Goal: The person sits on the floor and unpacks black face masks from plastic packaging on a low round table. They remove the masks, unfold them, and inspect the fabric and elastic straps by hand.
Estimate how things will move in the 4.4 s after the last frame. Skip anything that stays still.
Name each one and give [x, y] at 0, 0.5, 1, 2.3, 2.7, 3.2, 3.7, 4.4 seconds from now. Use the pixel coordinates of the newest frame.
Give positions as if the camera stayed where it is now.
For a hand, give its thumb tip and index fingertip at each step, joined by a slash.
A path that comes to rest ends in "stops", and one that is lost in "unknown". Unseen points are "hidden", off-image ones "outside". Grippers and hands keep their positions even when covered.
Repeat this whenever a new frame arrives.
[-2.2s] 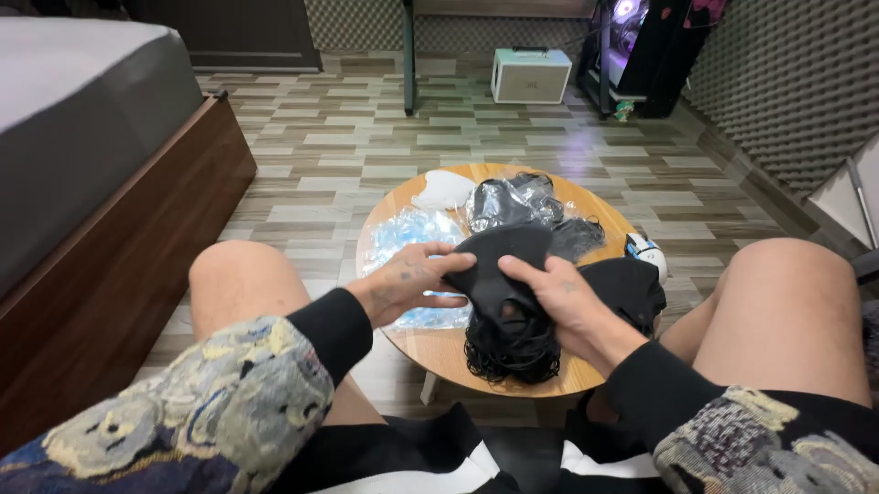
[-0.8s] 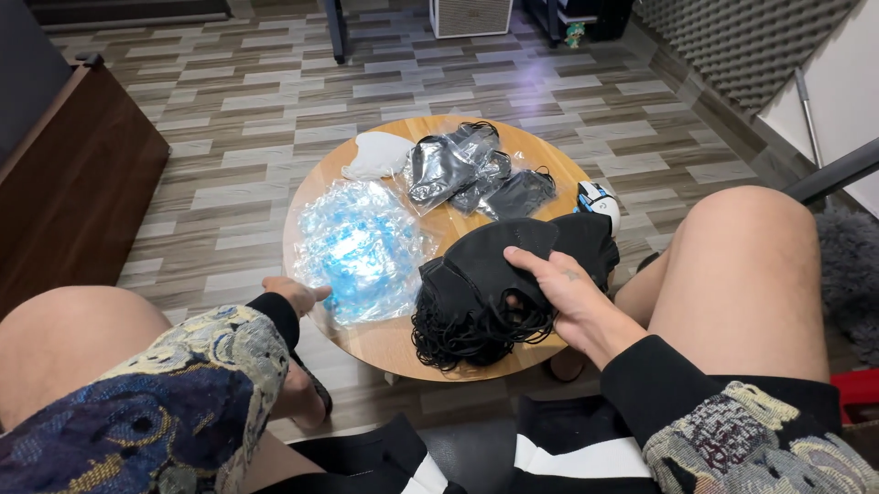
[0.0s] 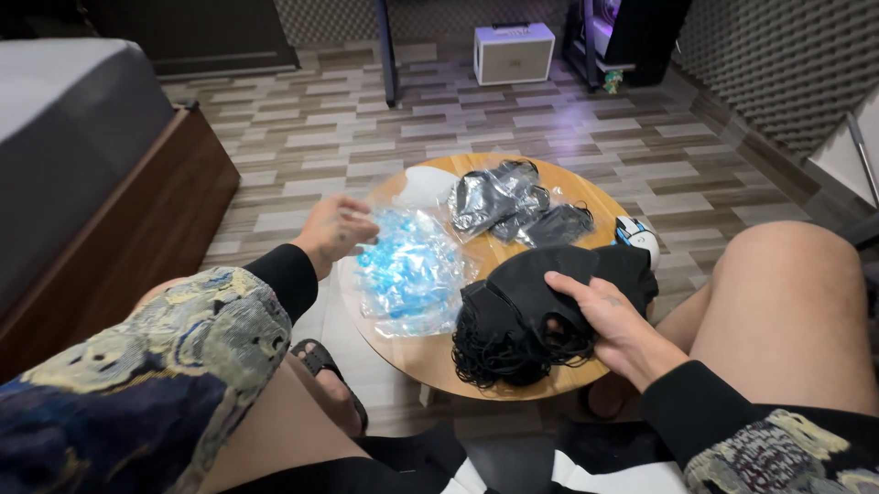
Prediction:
small stack of black face masks: [541, 285] [530, 274] [532, 230] [448, 304] [481, 257] [468, 260] [424, 243] [478, 259]
clear plastic bag: [391, 250] [418, 264] [449, 292] [450, 296] [481, 265] [488, 263] [427, 240] [481, 259]
left hand: [378, 232]/[367, 209] [423, 247]/[422, 245] [445, 284]/[444, 269] [472, 239]/[451, 164] [437, 239]/[433, 229] [467, 237]/[463, 240] [411, 221]/[412, 221] [427, 233]/[432, 247]
right hand: [542, 272]/[553, 288] [523, 273]/[531, 266] [527, 226]/[533, 213] [471, 281]/[468, 298] [508, 252]/[509, 279] [481, 242]/[485, 256] [547, 302]/[540, 326] [499, 274]/[515, 275]

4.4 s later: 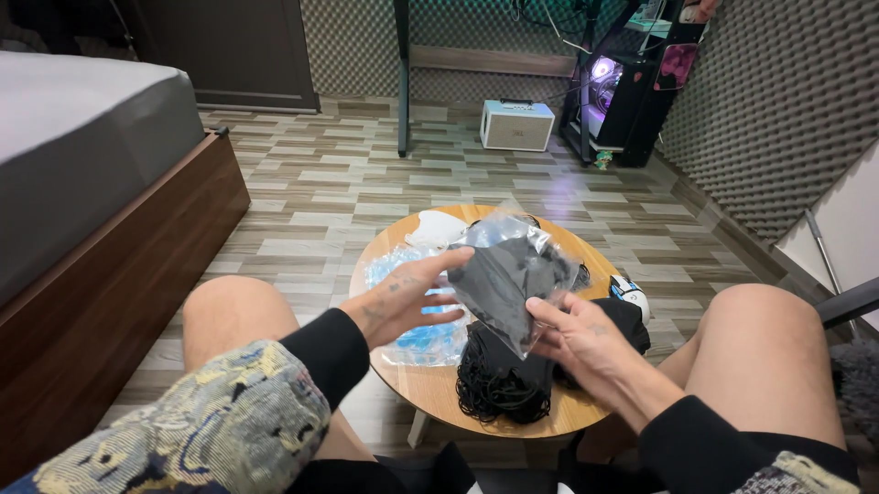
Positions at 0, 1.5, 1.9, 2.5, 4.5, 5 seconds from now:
left hand: [475, 250]/[466, 268] [418, 282]/[405, 283] [420, 296]/[409, 295] [419, 301]/[409, 298] [398, 362]/[388, 351] [394, 367]/[384, 355]

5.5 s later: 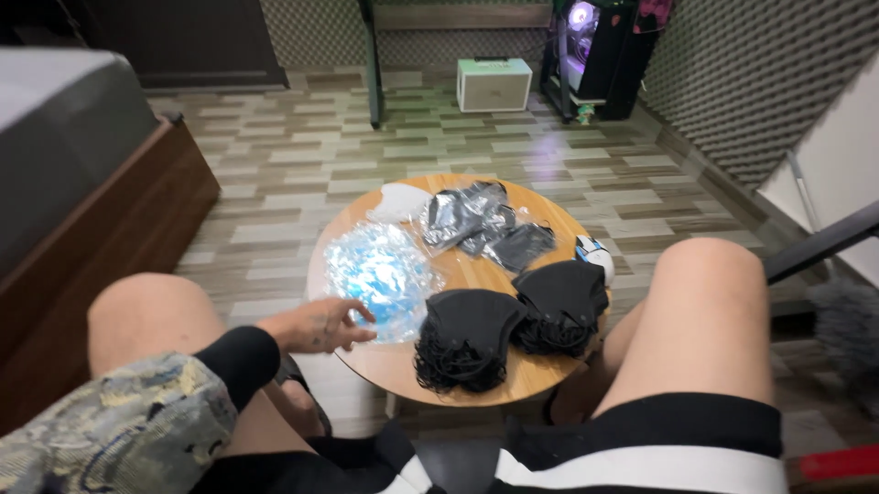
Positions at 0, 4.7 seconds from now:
left hand: [375, 334]/[371, 325] [521, 177]/[498, 165]

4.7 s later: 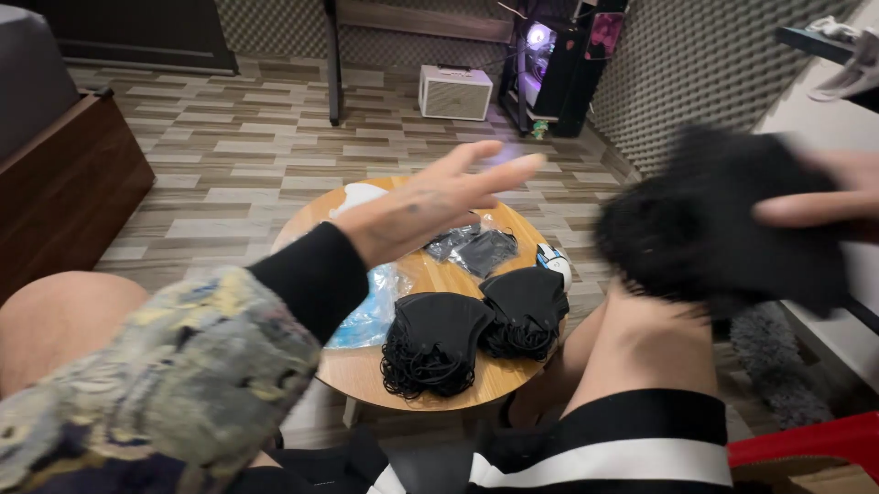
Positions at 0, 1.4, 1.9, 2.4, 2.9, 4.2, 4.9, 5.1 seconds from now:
thick stack of black face masks: hidden [438, 336] [439, 334] [439, 336] [432, 335] [387, 382] stops
black face mask: hidden hidden hidden hidden hidden [458, 297] [395, 267] [383, 258]
left hand: [538, 162]/[492, 157] [468, 284]/[435, 293] [422, 292]/[378, 289] [449, 301]/[413, 311] [437, 303]/[394, 306] [365, 237]/[373, 234] [390, 241]/[385, 252] [372, 235]/[378, 256]

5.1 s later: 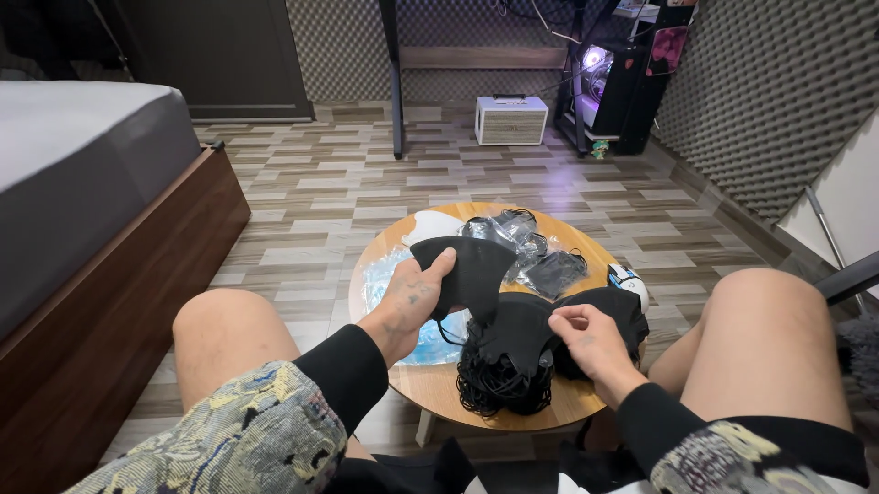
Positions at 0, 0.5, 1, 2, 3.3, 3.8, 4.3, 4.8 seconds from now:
black face mask: [464, 272] [466, 269] [462, 276] [440, 273] [477, 280] [496, 295] [496, 294] [465, 282]
black face mask: hidden [521, 321] [523, 321] [553, 265] [496, 285] hidden hidden hidden
left hand: [456, 251]/[459, 270] [455, 249]/[454, 271] [457, 248]/[454, 270] [429, 255]/[427, 272] [474, 241]/[489, 264] [455, 247]/[460, 244] [461, 239]/[475, 253] [465, 266]/[463, 283]
right hand: [550, 319]/[556, 314] [535, 326]/[552, 304] [543, 317]/[554, 313] [594, 246]/[590, 246] [521, 247]/[510, 267] [525, 268]/[513, 278] [526, 269]/[510, 270] [534, 290]/[534, 291]

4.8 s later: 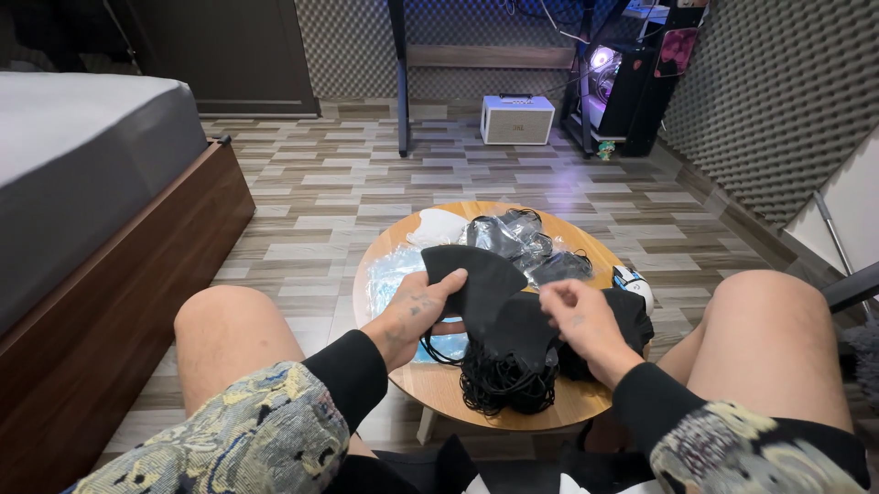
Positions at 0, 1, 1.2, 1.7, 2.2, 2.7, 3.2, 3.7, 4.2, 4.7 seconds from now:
black face mask: [474, 283] [474, 285] [474, 285] [459, 274] [462, 282] [489, 297] [498, 299] [507, 293] [459, 266] [461, 271]
black face mask: hidden [532, 315] [543, 304] [576, 290] [502, 296] [501, 300] hidden hidden hidden hidden
left hand: [475, 266]/[472, 283] [475, 270]/[474, 287] [472, 269]/[471, 286] [449, 264]/[455, 273] [497, 272]/[497, 300] [468, 267]/[484, 285] [455, 244]/[465, 244] [478, 238]/[485, 252] [451, 255]/[456, 270] [456, 254]/[460, 269]
right hand: [543, 292]/[543, 293] [560, 304]/[561, 304] [571, 289]/[568, 284] [611, 259]/[598, 275] [532, 284]/[533, 280] [527, 271]/[523, 287] [530, 273]/[515, 283] [535, 264]/[520, 280] [533, 300]/[536, 298] [537, 324]/[551, 306]

